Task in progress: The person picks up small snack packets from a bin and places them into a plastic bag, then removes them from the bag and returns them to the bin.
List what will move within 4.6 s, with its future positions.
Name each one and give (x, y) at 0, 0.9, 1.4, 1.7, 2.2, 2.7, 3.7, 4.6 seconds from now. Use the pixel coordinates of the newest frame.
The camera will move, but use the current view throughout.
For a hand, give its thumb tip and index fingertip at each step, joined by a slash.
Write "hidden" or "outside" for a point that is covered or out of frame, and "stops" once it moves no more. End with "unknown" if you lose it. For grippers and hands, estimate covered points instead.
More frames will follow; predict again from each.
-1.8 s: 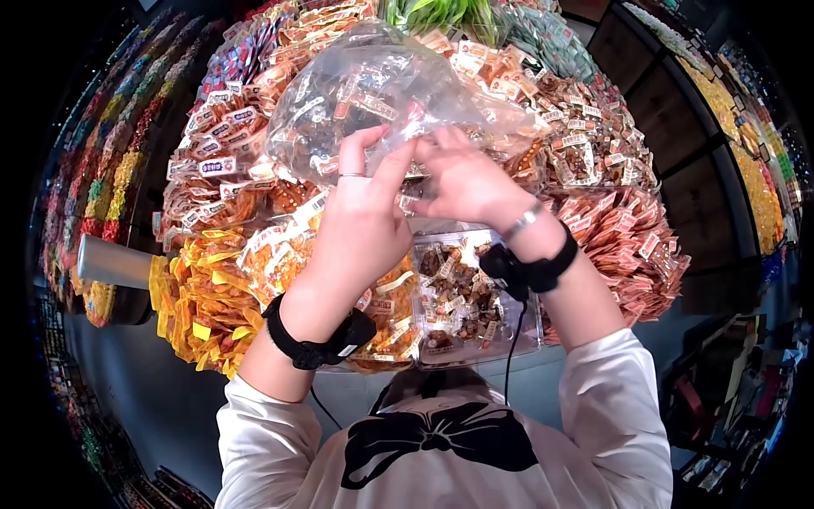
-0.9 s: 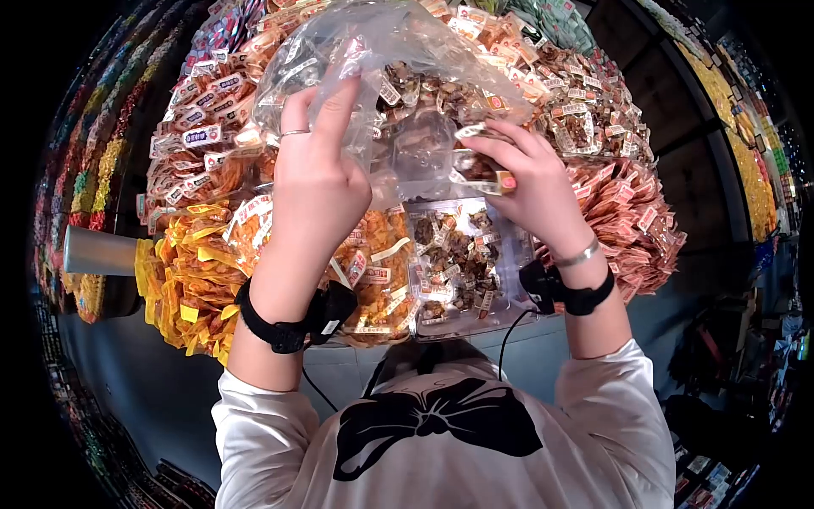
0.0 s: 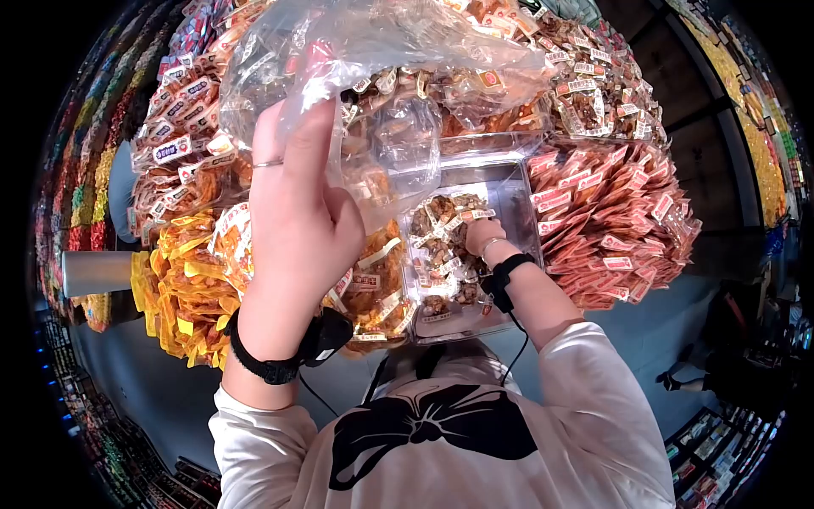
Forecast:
clear plastic bag of snacks: (362, 76) (356, 79) (352, 78) (359, 75) (358, 49) (303, 40) (344, 76) (352, 79)
left hand: (318, 184)/(336, 97) (320, 187)/(345, 101) (321, 183)/(351, 99) (322, 184)/(344, 100) (322, 185)/(353, 103) (323, 166)/(345, 67) (336, 176)/(360, 75) (329, 172)/(359, 87)
right hand: (472, 237)/(473, 220) (476, 208)/(483, 206) (480, 198)/(484, 197) (434, 210)/(454, 217) (440, 200)/(434, 206) (422, 61)/(430, 19) (393, 73)/(388, 64) (471, 259)/(473, 205)

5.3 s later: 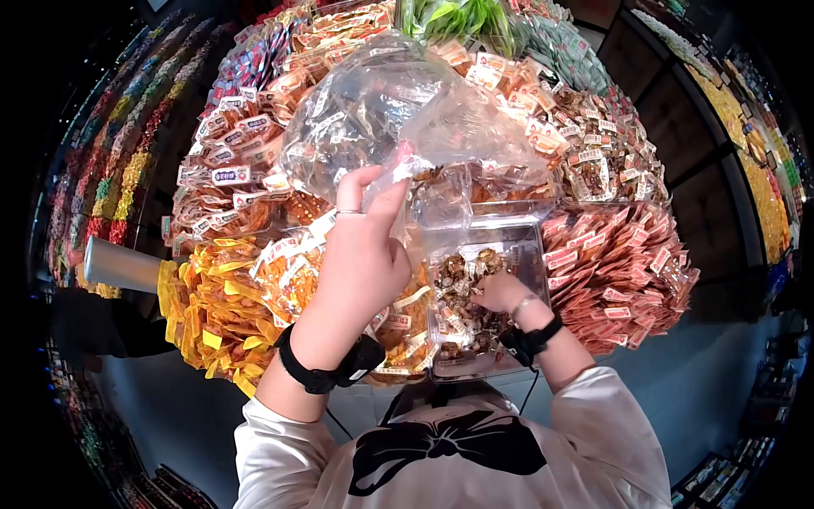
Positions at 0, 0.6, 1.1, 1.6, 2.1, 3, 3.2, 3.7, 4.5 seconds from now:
clear plastic bag of snacks: (401, 127) (395, 130) (409, 147) (404, 132) (404, 130) (423, 154) (423, 161) (410, 161) (423, 164)
left hand: (382, 234)/(406, 175) (394, 232)/(419, 177) (377, 229)/(403, 160) (390, 239)/(414, 171) (404, 228)/(425, 172) (389, 236)/(409, 169) (384, 238)/(406, 172) (379, 242)/(405, 185) (395, 241)/(424, 182)
right hand: (474, 293)/(483, 283) (395, 162)/(377, 141) (482, 252)/(498, 236) (404, 201)/(392, 149) (386, 171)/(383, 146) (445, 311)/(446, 280) (448, 309)/(442, 289) (462, 278)/(459, 264) (454, 264)/(457, 245)

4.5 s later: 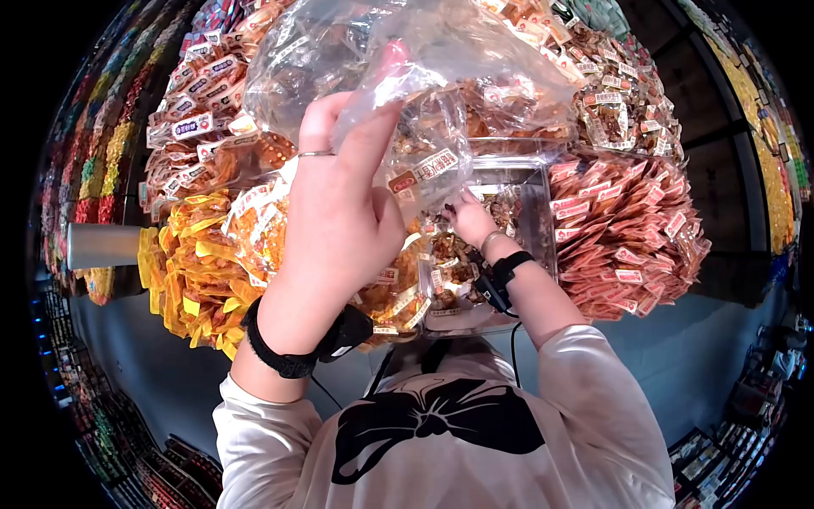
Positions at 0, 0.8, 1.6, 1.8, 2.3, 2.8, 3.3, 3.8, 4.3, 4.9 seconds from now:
clear plastic bag of snacks: (401, 76) (387, 111) (390, 90) (396, 86) (405, 67) (410, 69) (407, 74) (421, 79) (394, 56) (387, 45)
left hand: (364, 182)/(401, 100) (348, 179)/(382, 75) (359, 179)/(398, 91) (360, 178)/(398, 88) (362, 184)/(395, 108) (365, 183)/(399, 102) (365, 176)/(405, 96) (370, 177)/(412, 95) (373, 175)/(407, 92) (381, 174)/(410, 100)
right hand: (449, 207)/(452, 186) (466, 269)/(462, 271) (500, 262)/(495, 263) (493, 275)/(486, 274) (505, 190)/(511, 190) (487, 191)/(505, 184) (481, 191)/(480, 190) (443, 200)/(454, 194) (447, 223)/(447, 220) (394, 168)/(359, 115)

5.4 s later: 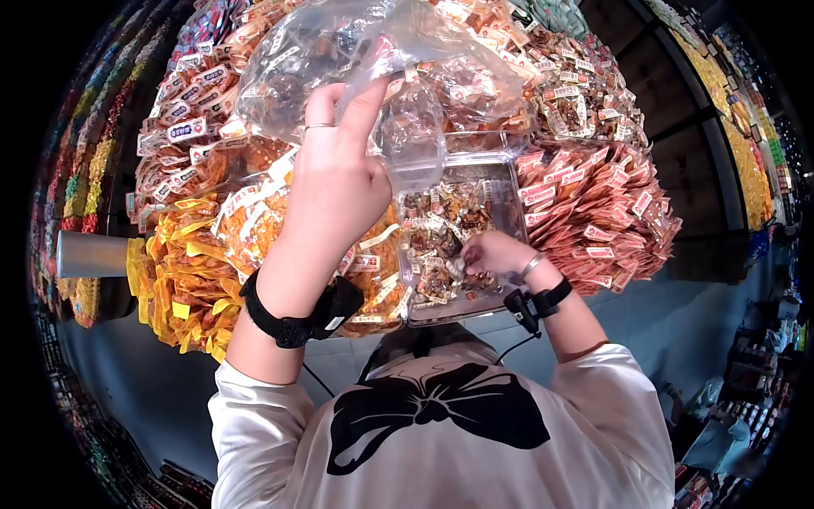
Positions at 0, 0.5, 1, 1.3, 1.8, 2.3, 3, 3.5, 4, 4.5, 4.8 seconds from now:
clear plastic bag of snacks: (378, 76) (360, 45) (291, 32) (294, 41) (309, 37) (297, 49) (286, 56) (289, 45) (302, 26) (388, 57) (404, 65)
large handful of brown snack packets: hidden hidden hidden hidden hidden hidden hidden hidden (385, 69) (472, 169) (478, 219)
left hand: (358, 150)/(384, 78) (352, 152)/(377, 78) (331, 183)/(324, 79) (379, 175)/(420, 77) (387, 168)/(405, 65) (383, 175)/(405, 71) (376, 180)/(413, 87) (376, 183)/(402, 81) (326, 126)/outside (361, 131)/(346, 8) (350, 132)/(320, 9)
right hand: (470, 271)/(464, 251) (425, 91)/(430, 80) (380, 85)/(377, 39) (356, 52)/(392, 10) (327, 50)/(358, 6) (316, 23)/outside (347, 40)/(367, 12) (344, 27)/(363, 14) (376, 14)/outside (497, 149)/(520, 128) (504, 211)/(518, 203)

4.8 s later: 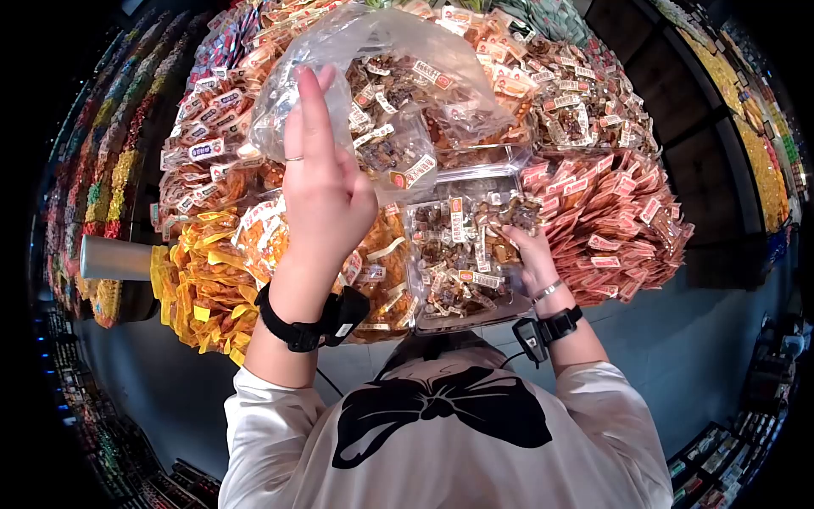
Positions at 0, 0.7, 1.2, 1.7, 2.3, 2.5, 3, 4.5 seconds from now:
clear plastic bag of snacks: (375, 99) (398, 105) (381, 116) (389, 102) (328, 91) (310, 101) (268, 122) (341, 152)
large handful of brown snack packets: (481, 232) (455, 232) hidden hidden hidden hidden hidden hidden
left hand: (338, 159)/(294, 62) (350, 169)/(310, 75) (357, 166)/(322, 67) (346, 161)/(306, 76) (305, 167)/(258, 61) (266, 179)/(196, 86) (154, 170)/(115, 103) (422, 229)/(427, 187)
right hand: (505, 223)/(520, 215) (439, 253)/(428, 228) (453, 257)/(462, 223) (450, 277)/(442, 258) (456, 99)/(487, 50) (391, 88)/(413, 40) (369, 10)/(362, 13) (393, 29)/(399, 31)

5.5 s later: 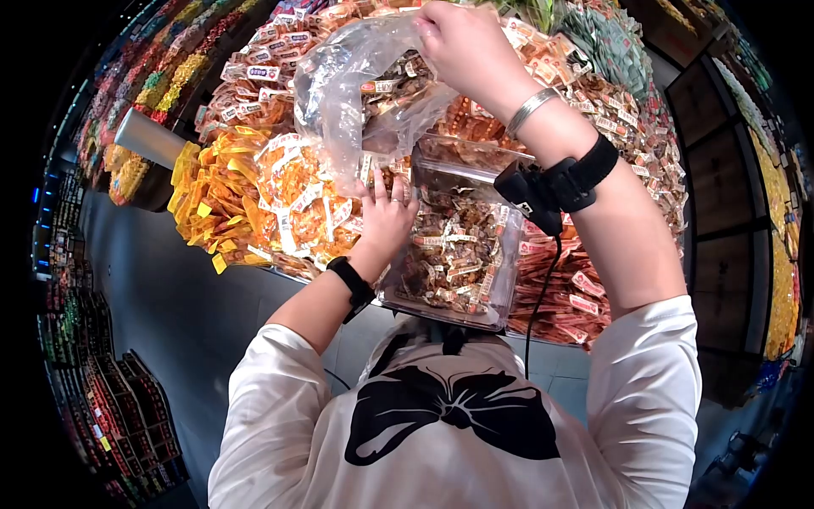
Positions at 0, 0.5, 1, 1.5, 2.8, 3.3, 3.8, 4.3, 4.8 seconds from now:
handful of brown snack packets: hidden hidden hidden hidden (413, 62) (417, 66) (387, 95) (472, 269) (452, 259)
left hand: (407, 205)/(406, 195) (452, 279)/(458, 263) (450, 260)/(452, 237) (433, 299)/(423, 293) (426, 78)/(427, 48) (410, 65)/(424, 52) (366, 121)/(385, 94) (468, 264)/(476, 246) (436, 284)/(432, 266)
right hand: (428, 25)/(423, 19) (430, 54)/(427, 42) (451, 24)/(440, 17) (437, 22)/(445, 28) (438, 52)/(425, 32) (440, 23)/(449, 37) (443, 25)/(446, 34) (480, 85)/(500, 48) (469, 267)/(471, 257)

